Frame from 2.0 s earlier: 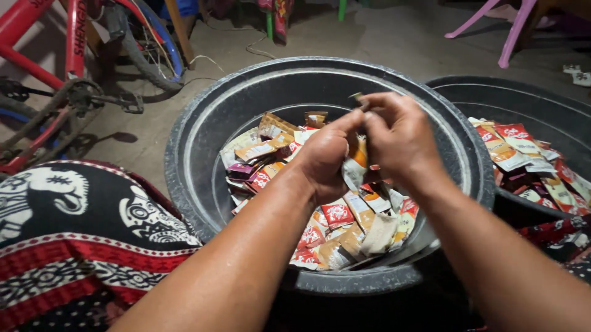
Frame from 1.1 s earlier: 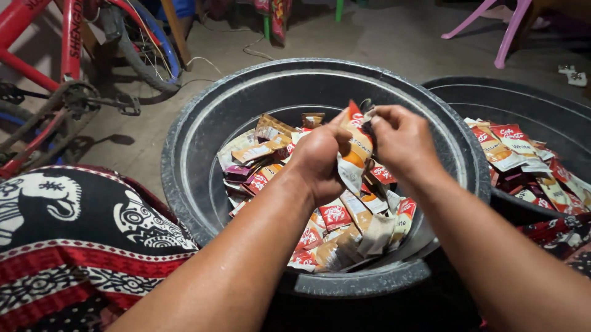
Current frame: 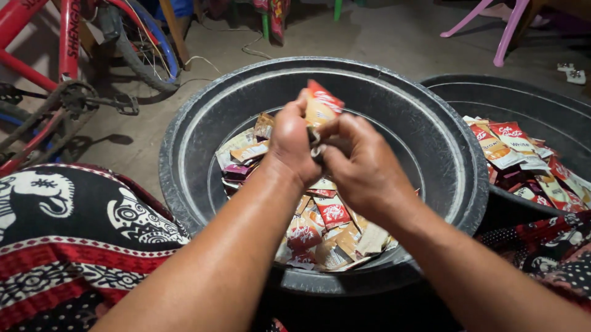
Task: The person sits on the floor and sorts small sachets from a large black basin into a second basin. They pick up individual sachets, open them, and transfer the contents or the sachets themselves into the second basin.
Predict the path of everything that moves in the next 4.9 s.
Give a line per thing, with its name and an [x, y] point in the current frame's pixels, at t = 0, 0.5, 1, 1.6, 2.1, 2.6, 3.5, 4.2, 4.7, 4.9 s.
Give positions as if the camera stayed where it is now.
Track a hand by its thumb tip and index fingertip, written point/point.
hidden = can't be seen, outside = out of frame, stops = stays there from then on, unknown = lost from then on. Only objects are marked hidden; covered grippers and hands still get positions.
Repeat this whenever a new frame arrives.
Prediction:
orange, red and white coffee sachet: [320, 111] [339, 153] [347, 142] [315, 135] [323, 152] [343, 157] [497, 136] [488, 143] stops
dirty off-white rag: [318, 148] [340, 112] [365, 114] [320, 161] [344, 142] [366, 234] [366, 234] [366, 234] [366, 234] [361, 239]
left hand: [305, 92]/[335, 94] [349, 114]/[369, 113] [338, 119]/[346, 96] [300, 121]/[313, 124] [311, 134]/[321, 130] [330, 141]/[338, 133] [458, 114]/[471, 124] [406, 131]/[415, 138] [328, 205]/[322, 212] [334, 202]/[332, 212]
right hand: [324, 146]/[321, 137] [355, 112]/[353, 103] [367, 119]/[362, 118] [324, 173]/[324, 160] [354, 148]/[338, 141] [367, 148]/[353, 161] [501, 133]/[483, 137] [444, 122]/[444, 115] [362, 239]/[350, 226] [353, 253]/[354, 241]

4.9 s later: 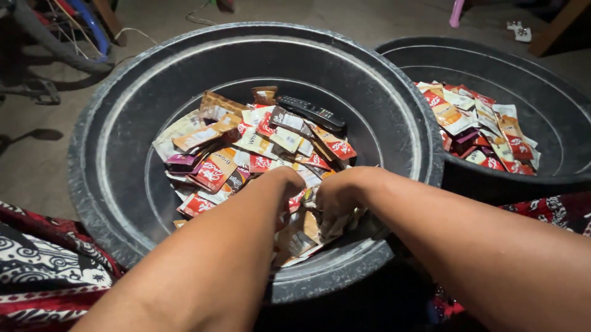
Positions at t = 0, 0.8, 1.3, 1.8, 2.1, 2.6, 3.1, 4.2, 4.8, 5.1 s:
dirty off-white rag: [334, 219] [325, 159] [299, 136] [285, 119] [326, 91] [320, 109] [310, 125] [321, 92] [331, 101] [288, 126]
red and cream coffee sachet: [297, 196] [299, 190] [286, 139] [265, 102] [309, 139] [304, 121] [301, 141] [310, 155] [307, 126] [268, 102]
left hand: [307, 182]/[305, 192] [293, 175]/[298, 182] [281, 109]/[292, 116] [250, 78]/[296, 99] [307, 86]/[335, 95] [302, 82]/[316, 87] [294, 101]/[312, 110] [300, 89]/[349, 107] [307, 88]/[325, 90] [266, 84]/[284, 88]
right hand: [327, 235]/[328, 222] [327, 157]/[333, 146] [295, 138]/[290, 134] [287, 127]/[288, 117] [329, 101]/[334, 77] [322, 115]/[321, 106] [313, 132]/[313, 121] [325, 96]/[323, 83] [326, 101]/[326, 90] [290, 139]/[286, 129]

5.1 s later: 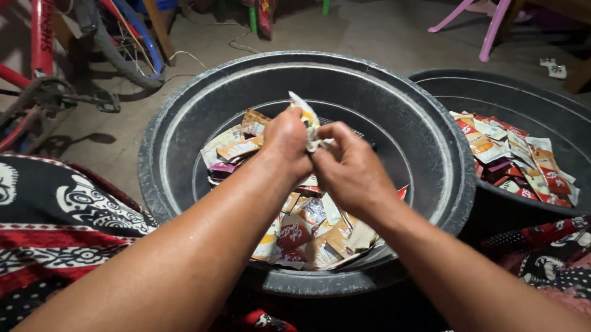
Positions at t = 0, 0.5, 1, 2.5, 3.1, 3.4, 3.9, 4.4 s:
dirty off-white rag: [317, 141] [338, 115] [340, 120] [343, 123] [353, 112] [335, 117] [362, 106] [370, 111]
red and cream coffee sachet: [306, 118] [328, 125] [326, 119] [335, 146] [346, 159] [334, 158] [349, 151] [350, 152]
left hand: [297, 105]/[312, 109] [332, 128]/[338, 117] [320, 99]/[341, 100] [332, 104]/[353, 112] [336, 98]/[377, 122] [322, 94]/[366, 118] [349, 114]/[372, 106] [345, 115]/[366, 118]
right hand: [318, 152]/[313, 145] [347, 130]/[341, 124] [344, 127]/[342, 117] [348, 128]/[346, 122] [352, 114]/[350, 109] [339, 123]/[335, 115] [363, 111]/[362, 103] [367, 113]/[367, 106]

